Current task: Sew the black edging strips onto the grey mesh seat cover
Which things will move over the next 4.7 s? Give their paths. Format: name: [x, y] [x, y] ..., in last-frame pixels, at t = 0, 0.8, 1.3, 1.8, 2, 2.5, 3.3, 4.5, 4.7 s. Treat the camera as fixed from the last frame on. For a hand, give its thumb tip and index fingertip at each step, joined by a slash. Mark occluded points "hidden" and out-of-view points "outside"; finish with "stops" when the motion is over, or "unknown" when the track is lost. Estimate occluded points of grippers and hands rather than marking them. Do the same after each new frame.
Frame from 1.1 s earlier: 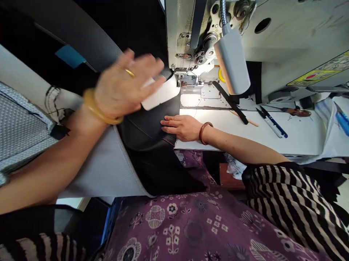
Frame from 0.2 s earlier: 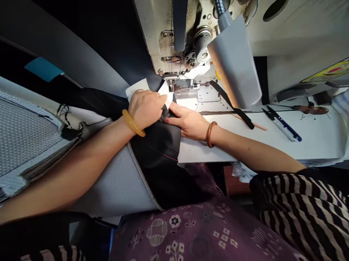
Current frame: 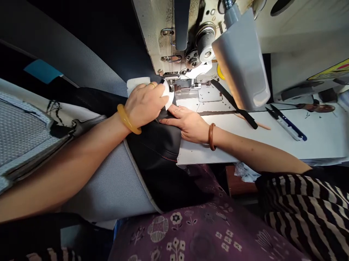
black and grey mesh seat cover: [104, 149] [102, 149] [105, 146] [102, 147] [102, 148] [107, 146] [111, 144] [108, 138] [108, 138]
curved white-backed edging strip: [152, 87] [142, 78] [151, 86] [154, 86] [154, 84] [154, 84] [153, 82] [136, 91] [137, 93]
left hand: [159, 104]/[162, 104] [157, 93]/[161, 95] [160, 103]/[162, 108] [162, 102]/[163, 108] [162, 100]/[163, 104] [165, 101]/[166, 108] [166, 100]/[164, 105] [163, 106]/[165, 107] [163, 104]/[165, 105]
right hand: [170, 128]/[160, 121] [171, 109]/[164, 106] [171, 118]/[167, 120] [172, 115]/[169, 117] [171, 116]/[166, 114] [170, 121]/[163, 114] [171, 119]/[159, 114] [170, 124]/[162, 121] [170, 119]/[162, 116]

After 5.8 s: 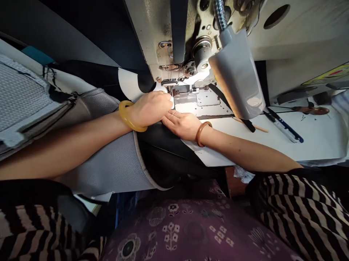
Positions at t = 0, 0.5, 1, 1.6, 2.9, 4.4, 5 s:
black and grey mesh seat cover: [101, 123] [100, 119] [103, 115] [107, 115] [105, 118] [97, 113] [92, 116]
curved white-backed edging strip: [133, 88] [133, 87] [133, 82] [131, 81] [131, 76] [134, 78] [136, 84]
left hand: [165, 105]/[164, 110] [164, 108]/[163, 111] [165, 104]/[162, 109] [168, 101]/[164, 106] [167, 98]/[166, 106] [161, 97]/[163, 104] [165, 101]/[162, 107]
right hand: [168, 123]/[159, 118] [169, 125]/[159, 120] [171, 127]/[162, 124] [170, 116]/[163, 116] [172, 113]/[167, 115] [172, 110]/[167, 111] [177, 109]/[172, 112]

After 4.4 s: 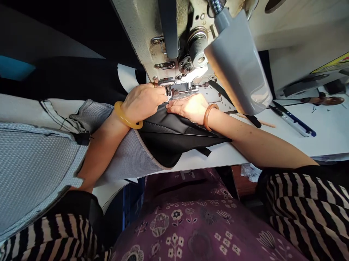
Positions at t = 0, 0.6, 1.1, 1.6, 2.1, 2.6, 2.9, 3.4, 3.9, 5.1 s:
black and grey mesh seat cover: [95, 120] [91, 123] [90, 126] [88, 132] [93, 125] [93, 116] [89, 114] [84, 107] [88, 108] [64, 80]
curved white-backed edging strip: [131, 81] [133, 87] [122, 95] [125, 95] [135, 92] [139, 90] [139, 92] [139, 87] [138, 92] [133, 95]
left hand: [160, 98]/[162, 105] [163, 102]/[162, 108] [160, 100]/[164, 104] [164, 99]/[163, 103] [162, 104]/[163, 110] [161, 104]/[165, 108] [161, 106]/[164, 110] [160, 98]/[165, 102] [163, 105]/[165, 112] unknown

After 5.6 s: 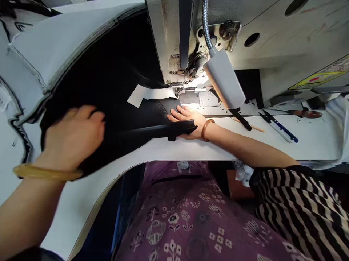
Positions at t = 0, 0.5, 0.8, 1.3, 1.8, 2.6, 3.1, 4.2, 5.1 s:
black and grey mesh seat cover: [87, 80] [79, 88] [89, 91] [98, 91] [104, 78] [114, 71] [115, 64] [112, 72] [115, 71]
curved white-backed edging strip: [152, 94] [152, 94] [152, 94] [155, 101] [156, 101] [163, 104] [162, 102] [161, 105] [159, 99]
left hand: [102, 122]/[101, 123] [55, 111]/[66, 90] [137, 119]/[138, 115] [168, 105]/[167, 111] [169, 106]/[170, 110] [170, 105]/[168, 112] [170, 108]/[171, 111] [168, 109]/[169, 112] [171, 103]/[170, 108]
right hand: [176, 134]/[168, 116] [181, 127]/[168, 118] [180, 125]/[169, 117] [179, 123]/[168, 118] [177, 123]/[167, 115] [176, 129]/[166, 122] [173, 129]/[165, 124] [170, 131]/[163, 122] [172, 122]/[165, 117]

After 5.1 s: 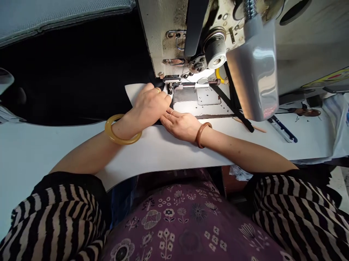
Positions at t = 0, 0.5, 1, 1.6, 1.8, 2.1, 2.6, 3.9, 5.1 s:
black and grey mesh seat cover: [76, 54] [63, 46] [65, 45] [70, 43] [68, 40] [67, 42] [78, 49] [62, 45] [6, 96]
curved white-backed edging strip: [147, 94] [150, 96] [164, 93] [167, 94] [169, 104] [166, 102] [169, 107] [171, 103] [158, 98]
left hand: [164, 100]/[162, 105] [162, 101]/[162, 108] [159, 104]/[161, 108] [165, 103]/[163, 109] [164, 97]/[165, 108] [160, 106]/[167, 110] [165, 108]/[171, 109] [163, 100]/[170, 104] [30, 130]/[38, 114]
right hand: [165, 123]/[156, 117] [167, 129]/[153, 125] [164, 126]/[154, 118] [165, 126]/[157, 120] [164, 125]/[157, 118] [174, 114]/[168, 112] [178, 118]/[173, 117] [176, 113]/[174, 111] [181, 114]/[176, 106]

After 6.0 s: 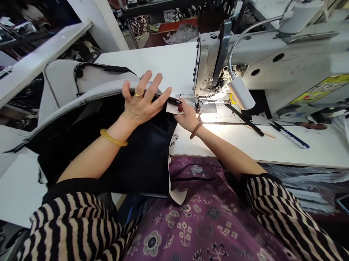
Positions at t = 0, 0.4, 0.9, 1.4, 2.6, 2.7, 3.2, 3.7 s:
black and grey mesh seat cover: [104, 130] [112, 128] [117, 128] [126, 126] [126, 125] [121, 127] [108, 123] [98, 125]
curved white-backed edging strip: [173, 107] [171, 100] [171, 106] [170, 103] [167, 104] [168, 105] [137, 111] hidden
left hand: [163, 103]/[168, 94] [161, 95]/[161, 89] [167, 108]/[155, 110] [166, 111]/[162, 104] [168, 107]/[163, 101] [166, 109]/[164, 101] [143, 117]/[135, 103] [137, 119]/[143, 121]
right hand: [176, 113]/[171, 105] [175, 103]/[170, 91] [175, 111]/[178, 111] [173, 105]/[177, 105] [175, 103]/[173, 106] [172, 103]/[171, 107] [144, 108]/[145, 107] [165, 130]/[166, 135]

